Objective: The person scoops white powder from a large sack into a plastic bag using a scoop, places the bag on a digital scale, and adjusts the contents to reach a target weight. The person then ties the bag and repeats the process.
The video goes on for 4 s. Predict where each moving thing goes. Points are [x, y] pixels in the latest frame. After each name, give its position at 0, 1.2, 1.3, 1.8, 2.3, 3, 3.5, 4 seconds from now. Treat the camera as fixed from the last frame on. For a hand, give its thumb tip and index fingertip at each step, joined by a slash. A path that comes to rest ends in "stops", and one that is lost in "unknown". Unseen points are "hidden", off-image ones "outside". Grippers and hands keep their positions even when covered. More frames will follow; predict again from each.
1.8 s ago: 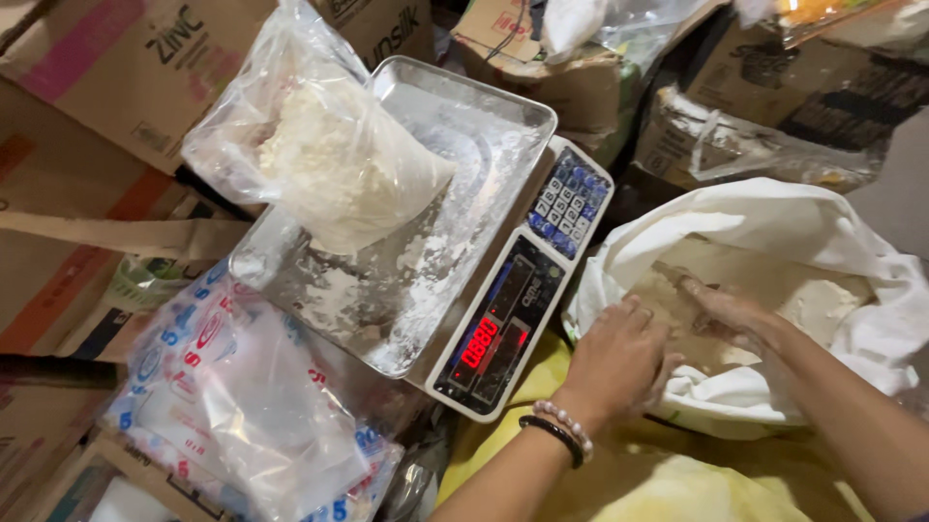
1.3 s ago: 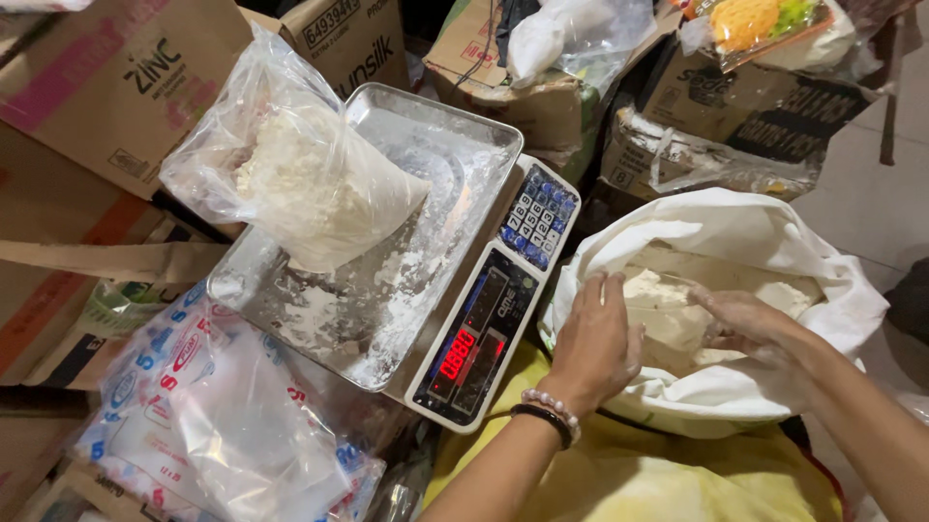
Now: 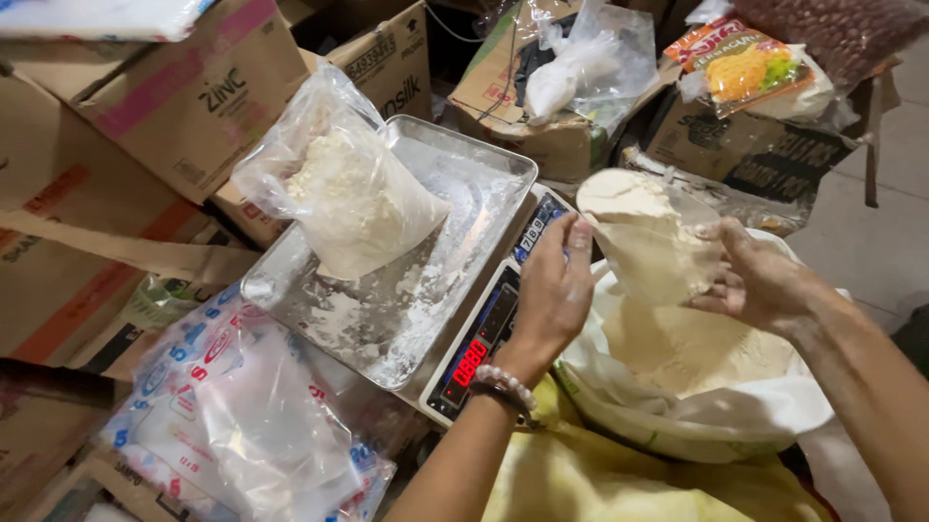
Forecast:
clear plastic bag of white powder: [345, 186] [345, 186] [345, 186] [351, 176] [370, 174] [360, 177] [357, 185] [354, 185]
translucent plastic scoop: [650, 239] [421, 96] [407, 88] [364, 58] [375, 41] [377, 29] [360, 36] [349, 41]
left hand: [579, 223]/[580, 218] [324, 147]/[342, 127] [313, 143]/[332, 122] [162, 138]/[176, 119] [286, 147]/[261, 165] [237, 127]/[256, 132] [236, 151]/[254, 114] [221, 130]/[258, 83]
right hand: [722, 223]/[701, 237] [474, 60]/[471, 62] [458, 45]/[450, 61] [400, 3]/[409, 20] outside/[421, 6] outside outside outside

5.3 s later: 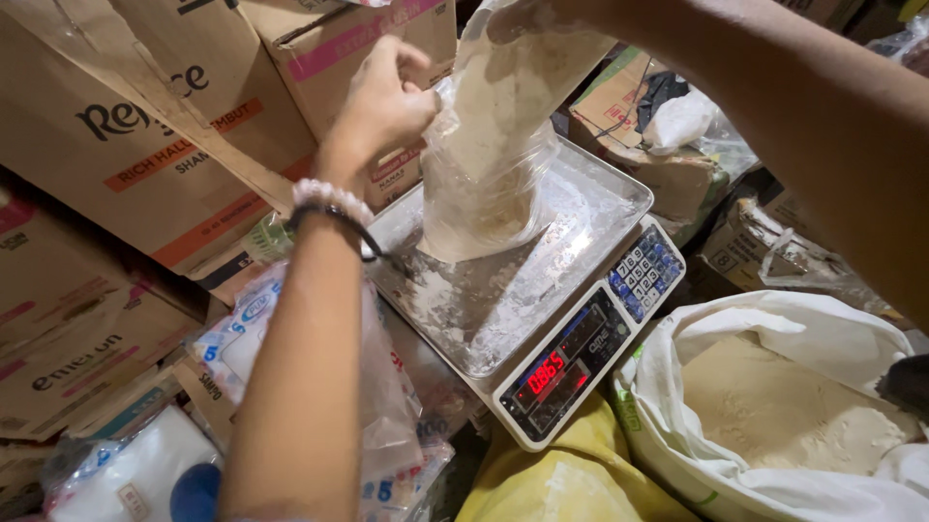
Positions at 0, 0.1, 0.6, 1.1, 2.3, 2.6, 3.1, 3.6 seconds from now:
clear plastic bag of white powder: [482, 191] [482, 192] [477, 188] [480, 177] [475, 169] stops
translucent plastic scoop: [524, 74] [521, 77] [538, 64] [546, 45] [585, 33] [594, 26] [588, 15] [588, 16]
left hand: [430, 92]/[423, 68] [439, 97]/[409, 109] [426, 119]/[428, 150] [422, 107]/[423, 141] [399, 93]/[412, 149] [356, 110]/[380, 143] [366, 123]/[389, 150] [373, 122]/[394, 143]

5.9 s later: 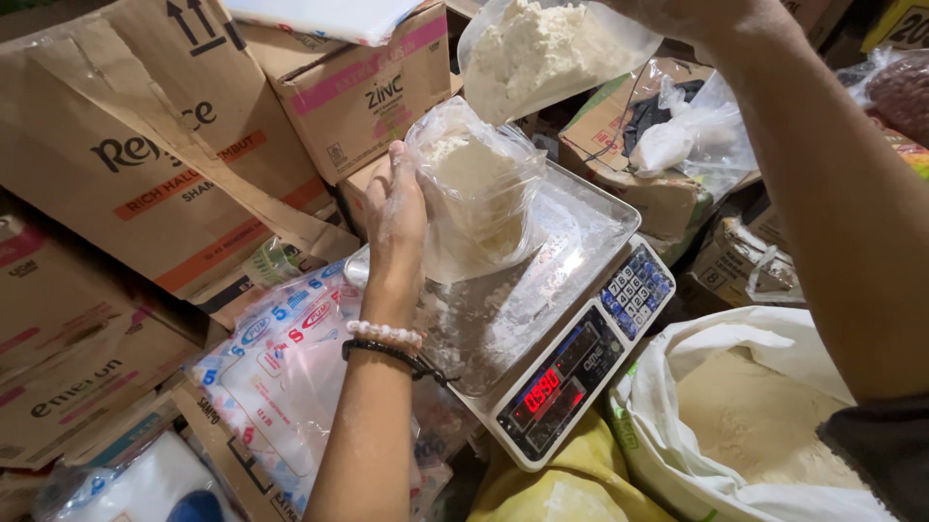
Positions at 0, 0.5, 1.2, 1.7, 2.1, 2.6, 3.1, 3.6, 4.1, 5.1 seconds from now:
translucent plastic scoop: hidden hidden [591, 52] [703, 92] [739, 141] [794, 196] [828, 292] [791, 390] [789, 429] [730, 428]
left hand: [393, 147]/[413, 148] [391, 147]/[410, 149] [394, 150]/[414, 152] [402, 160]/[409, 160] [427, 195]/[396, 183] [652, 308]/[641, 291] [761, 410]/[731, 365] [751, 449]/[719, 404] [756, 468]/[728, 425] [760, 456]/[738, 415]

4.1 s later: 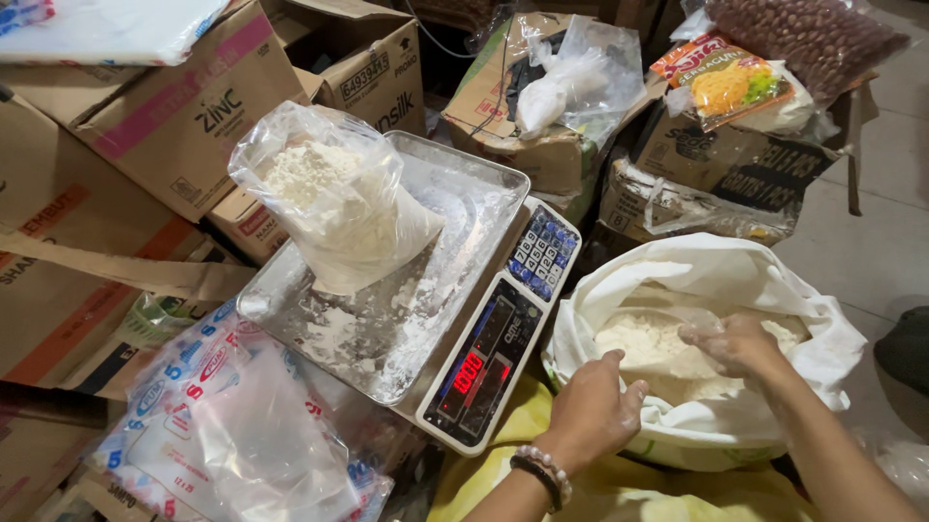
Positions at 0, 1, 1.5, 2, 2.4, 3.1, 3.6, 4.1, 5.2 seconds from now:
translucent plastic scoop: [660, 345] [620, 357] stops
left hand: [640, 388]/[616, 355] [641, 377]/[621, 344] [627, 337]/[609, 312] [521, 266]/[520, 248] [429, 257]/[431, 247] [321, 262]/[330, 256] [257, 254]/[276, 252] [236, 219]/[266, 216] [219, 162]/[214, 173]
right hand: [680, 333]/[701, 344] [658, 328]/[679, 313] [638, 261]/[647, 264] [518, 193]/[515, 195] [407, 172]/[413, 170] [383, 151]/[384, 157] [375, 140]/[375, 167] [355, 131]/[354, 151] [336, 103]/[338, 106]

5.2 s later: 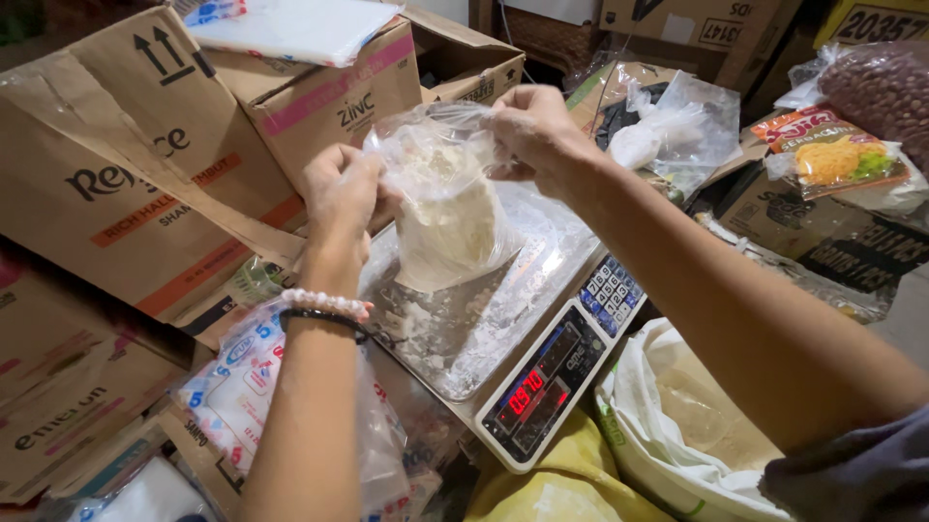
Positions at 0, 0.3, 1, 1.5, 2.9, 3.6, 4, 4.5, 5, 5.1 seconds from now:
clear plastic bag of white powder: [444, 200] [441, 193] [443, 185] [443, 189] [448, 187] [448, 189] [452, 183] [447, 191] [452, 212] [451, 213]
left hand: [379, 156]/[374, 164] [336, 119]/[338, 133] [346, 72]/[292, 36] [342, 98]/[328, 60] [332, 120]/[320, 108] [307, 48]/[312, 56] [363, 134]/[258, 33] [401, 95]/[416, 90] [432, 73]/[436, 62] [436, 76]/[447, 75]
right hand: [486, 122]/[488, 125] [505, 67]/[504, 64] [518, 8]/[522, 12] [504, 19]/[526, 24] [523, 55]/[520, 61] outside/[554, 15] outside [486, 196]/[483, 99] [414, 186]/[435, 116] [415, 166]/[416, 102]

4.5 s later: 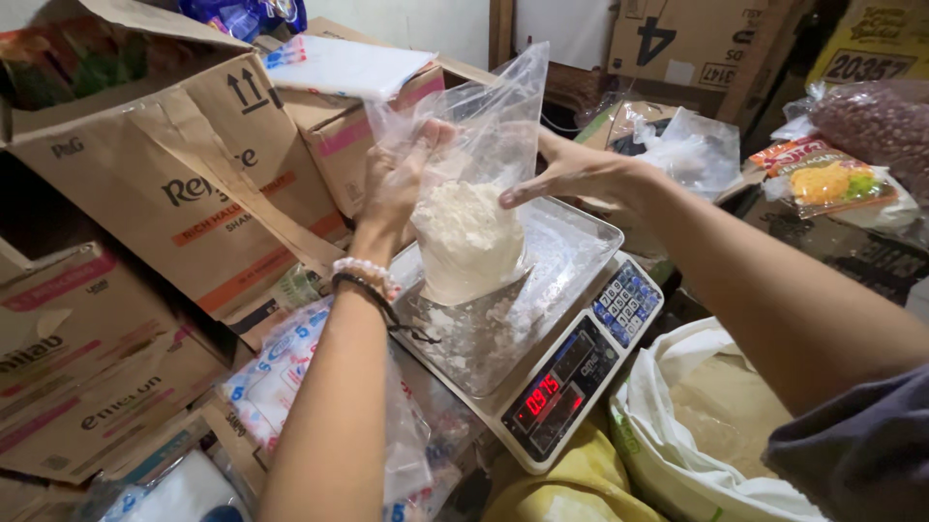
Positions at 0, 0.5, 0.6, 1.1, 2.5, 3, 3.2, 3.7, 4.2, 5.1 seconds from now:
clear plastic bag of white powder: [469, 210] [472, 229] [471, 229] [484, 229] [436, 244] [425, 242] [423, 243] [426, 250] [436, 248] [438, 244]
left hand: [437, 124]/[448, 121] [464, 107]/[467, 98] [467, 110]/[475, 109] [505, 228]/[452, 157] [421, 214]/[413, 204] [460, 180]/[457, 182] [470, 177]/[467, 185] [474, 189]/[477, 207] [485, 184]/[488, 198] [485, 187]/[474, 182]
right hand: [506, 209]/[504, 130] [443, 202]/[461, 145] [444, 185]/[446, 132] [438, 161]/[444, 168] [388, 159]/[415, 214] [393, 158]/[407, 203] [407, 160]/[419, 209] [415, 198]/[430, 243] [410, 224]/[443, 249] [475, 238]/[417, 188]

